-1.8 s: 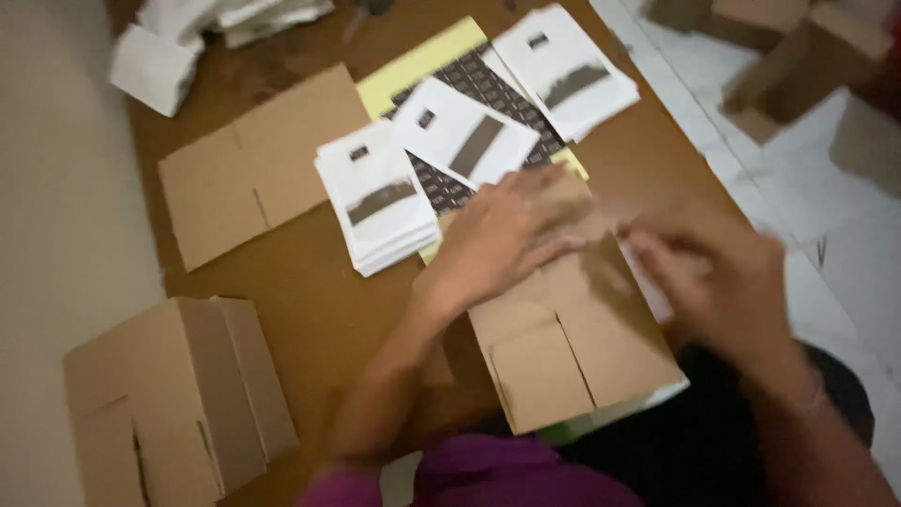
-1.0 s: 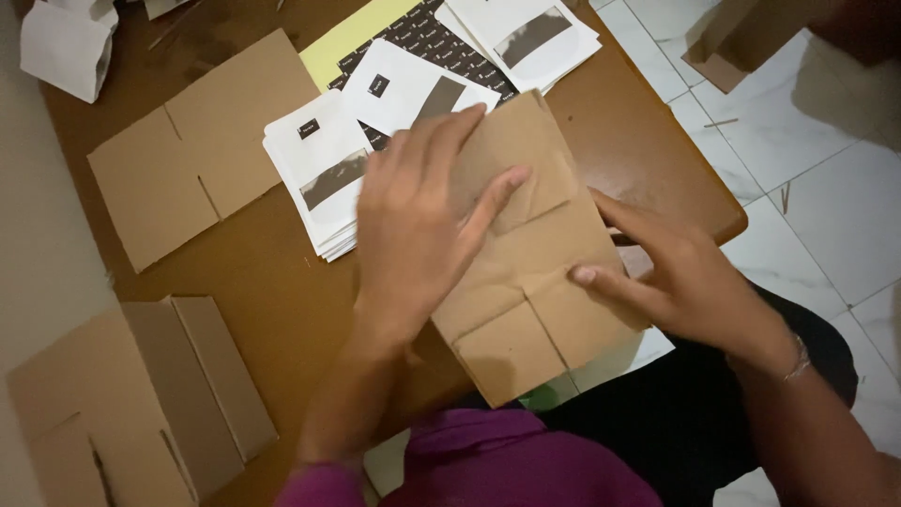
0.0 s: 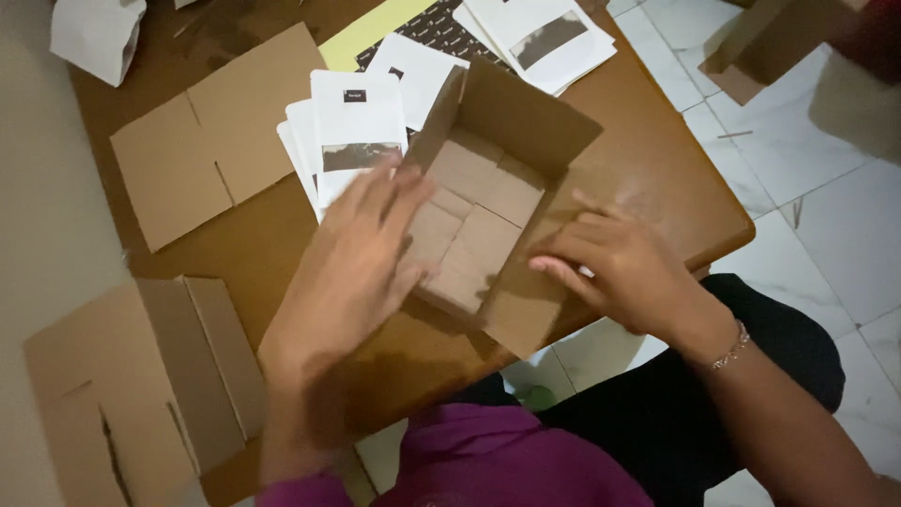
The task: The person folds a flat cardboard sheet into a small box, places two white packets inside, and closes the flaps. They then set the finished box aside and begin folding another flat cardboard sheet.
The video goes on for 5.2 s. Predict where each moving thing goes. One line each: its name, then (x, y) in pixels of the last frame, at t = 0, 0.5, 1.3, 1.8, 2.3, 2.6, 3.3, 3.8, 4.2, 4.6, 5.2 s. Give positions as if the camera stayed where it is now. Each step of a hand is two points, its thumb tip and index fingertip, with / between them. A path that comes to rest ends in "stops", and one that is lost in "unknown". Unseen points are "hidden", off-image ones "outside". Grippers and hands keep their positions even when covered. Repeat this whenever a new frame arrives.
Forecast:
small cardboard box: (486, 204) (465, 237) (576, 227) (567, 236) (569, 241) (570, 239) (571, 232) (572, 231) (573, 228) (556, 218) (537, 208)
left hand: (433, 265)/(431, 183) (407, 360)/(384, 265) (491, 326)/(479, 231) (553, 326)/(531, 262) (525, 279)/(556, 252) (505, 283)/(566, 246) (538, 269)/(547, 249) (561, 308)/(541, 275) (558, 315)/(539, 276) (511, 223)/(506, 225) (496, 264)/(494, 224)
right hand: (534, 269)/(539, 261) (506, 246)/(532, 189) (624, 237)/(631, 181) (609, 209)/(590, 188) (610, 195)/(586, 185) (601, 201)/(584, 184) (604, 191)/(579, 171) (586, 226)/(582, 178) (596, 230)/(581, 183) (563, 245)/(579, 185) (596, 234)/(571, 174)

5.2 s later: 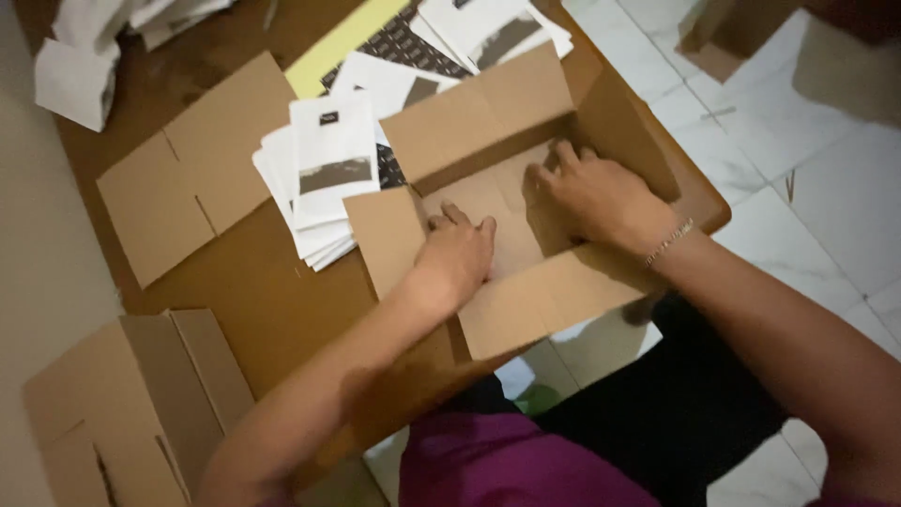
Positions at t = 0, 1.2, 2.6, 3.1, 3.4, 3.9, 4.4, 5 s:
left hand: (478, 264)/(473, 224) (480, 274)/(490, 221) (496, 267)/(494, 219) (493, 248)/(493, 223) (506, 246)/(489, 235) (496, 243)/(486, 231) (481, 263)/(489, 224) (458, 264)/(487, 223)
right hand: (576, 224)/(545, 167) (547, 210)/(545, 209) (550, 210)/(552, 212) (563, 218)/(530, 210) (555, 224)/(532, 215) (562, 211)/(560, 207) (563, 196)/(549, 194) (570, 195)/(563, 177)

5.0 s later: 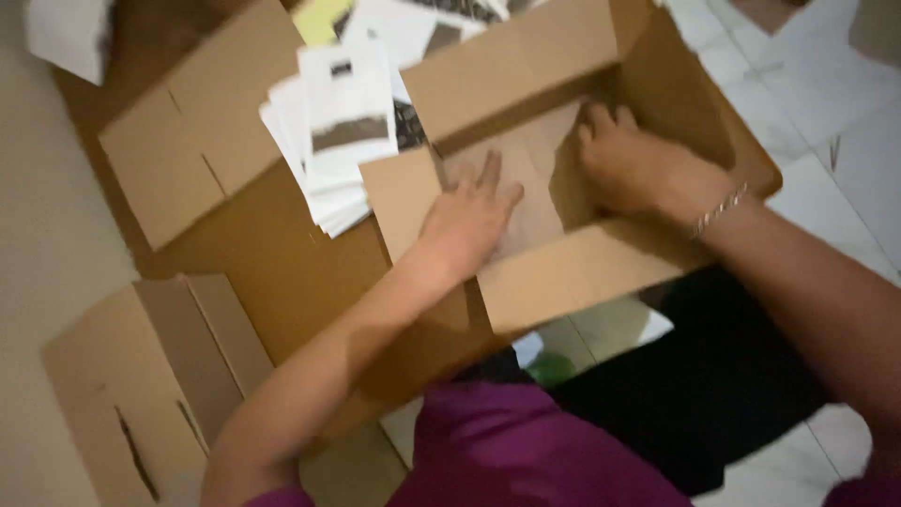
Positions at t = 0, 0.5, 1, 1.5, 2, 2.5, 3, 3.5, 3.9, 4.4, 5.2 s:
small cardboard box: (542, 166) (545, 164) (548, 162) (556, 162) (556, 157) (551, 168) (559, 159) (557, 163) (555, 161) (551, 163) (553, 168)
left hand: (480, 228)/(513, 185) (477, 226)/(523, 173) (477, 190)/(502, 190) (488, 191)/(503, 188) (482, 192)/(496, 190) (475, 209)/(488, 183) (484, 203)/(523, 169) (475, 187)/(524, 169) (468, 235)/(521, 172) (475, 241)/(527, 167) (477, 230)/(523, 168)
right hand: (606, 156)/(599, 135) (596, 173)/(595, 134) (600, 193)/(598, 131) (608, 195)/(595, 129) (610, 189)/(591, 114) (604, 187)/(591, 121) (602, 191)/(594, 136) (622, 190)/(581, 147) (612, 169)/(591, 139) (612, 161)/(592, 140) (613, 169)/(585, 135)

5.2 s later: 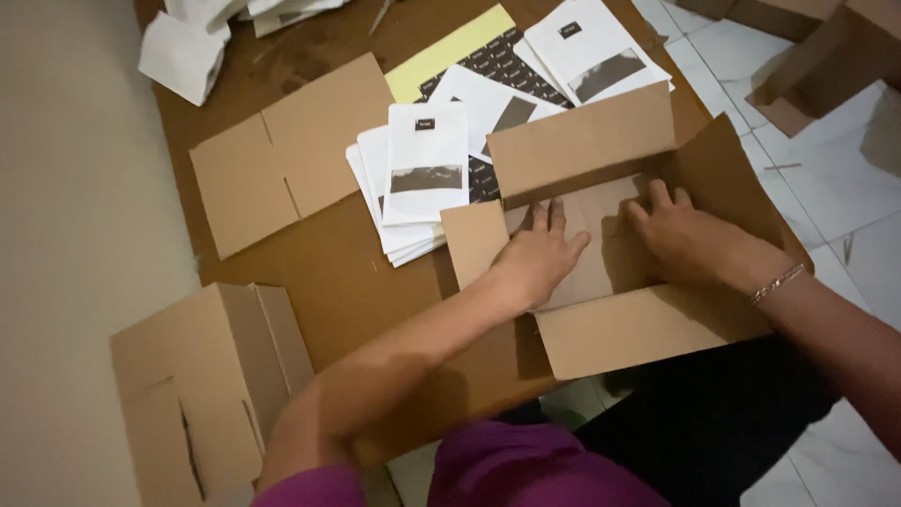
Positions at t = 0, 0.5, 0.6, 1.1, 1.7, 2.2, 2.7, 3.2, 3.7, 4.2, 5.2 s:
small cardboard box: (605, 237) (604, 230) (604, 226) (603, 219) (602, 239) (618, 252) (637, 241) (631, 243) (650, 260) (639, 249) (596, 231)
left hand: (531, 283)/(580, 234) (526, 294)/(576, 228) (524, 292)/(579, 224) (537, 289)/(586, 217) (526, 257)/(507, 203) (531, 284)/(508, 211) (558, 211)/(552, 143) (563, 339)/(574, 247) (537, 275)/(550, 276) (504, 242)/(527, 239) (487, 209)/(508, 171)
right hand: (658, 244)/(634, 211) (647, 265)/(631, 209) (646, 265)/(629, 208) (642, 251)/(632, 205) (662, 233)/(715, 158) (730, 226)/(707, 183) (744, 201)/(761, 204) (715, 199)/(730, 161) (711, 221)/(713, 215) (778, 219)/(745, 192) (696, 302)/(693, 275)

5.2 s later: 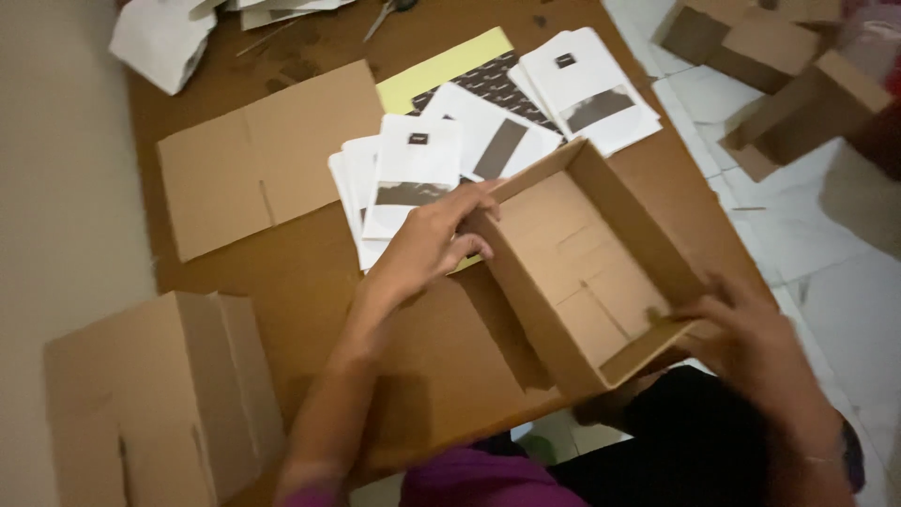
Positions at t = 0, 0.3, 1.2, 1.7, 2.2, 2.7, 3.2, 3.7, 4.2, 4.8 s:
small cardboard box: (584, 265) (590, 275) (590, 281) (613, 265) (658, 269) (642, 270) (590, 294) stops
white window pouch: (414, 176) (414, 176) (414, 176) (414, 176) (414, 176) (414, 176) (414, 176) (417, 173) (357, 120) (631, 242)
left hand: (479, 236)/(504, 200) (502, 224)/(515, 228) (462, 248)/(522, 188) (472, 246)/(539, 188) (490, 272)/(556, 183) (485, 270)/(546, 185) (436, 187)/(409, 144) (427, 180)/(362, 147) (372, 148)/(346, 121) (577, 281)/(566, 216)
right hand: (678, 344)/(677, 317) (656, 333)/(674, 330) (667, 344)/(678, 252) (689, 339)/(680, 248) (702, 346)/(682, 247) (685, 342)/(682, 250) (676, 330)/(691, 260) (598, 359)/(589, 312) (624, 316)/(614, 282) (684, 269)/(682, 260)

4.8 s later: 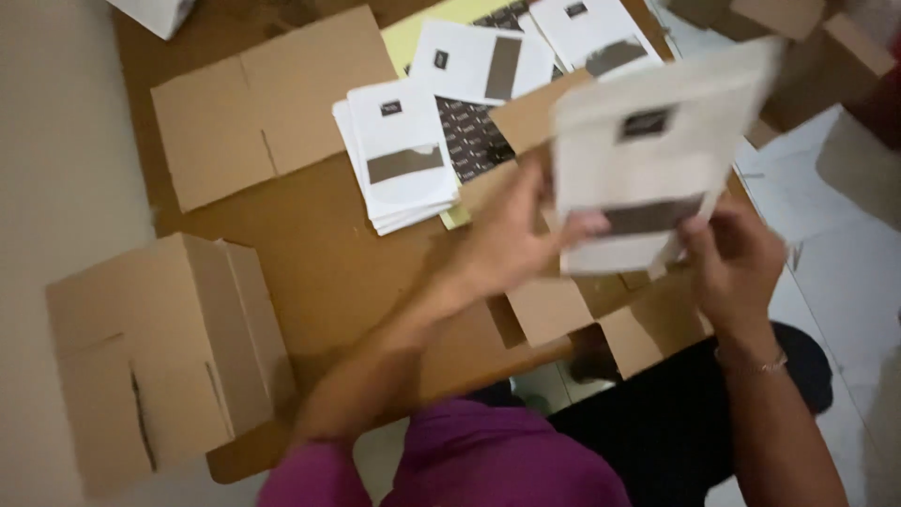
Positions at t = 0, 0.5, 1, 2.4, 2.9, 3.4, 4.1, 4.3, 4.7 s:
white window pouch: (650, 169) (609, 220) (560, 185) stops
white window pouch: (400, 149) (400, 149) (402, 152) (622, 253) (635, 233) (620, 243) (619, 260) (631, 216) (637, 203)
left hand: (591, 219)/(578, 160) (411, 91)/(386, 50) (392, 140)/(341, 109) (589, 263)/(594, 229) (608, 275)/(570, 271) (604, 272)/(522, 265) (609, 265)/(564, 281) (622, 221)/(613, 198) (617, 224)/(610, 187)
right hand: (690, 219)/(688, 211) (650, 244)/(656, 211) (651, 242)/(661, 204) (610, 316)/(609, 276) (616, 286)/(617, 261) (619, 280)/(624, 273) (666, 230)/(652, 224) (641, 207)/(633, 196) (654, 205)/(651, 201)

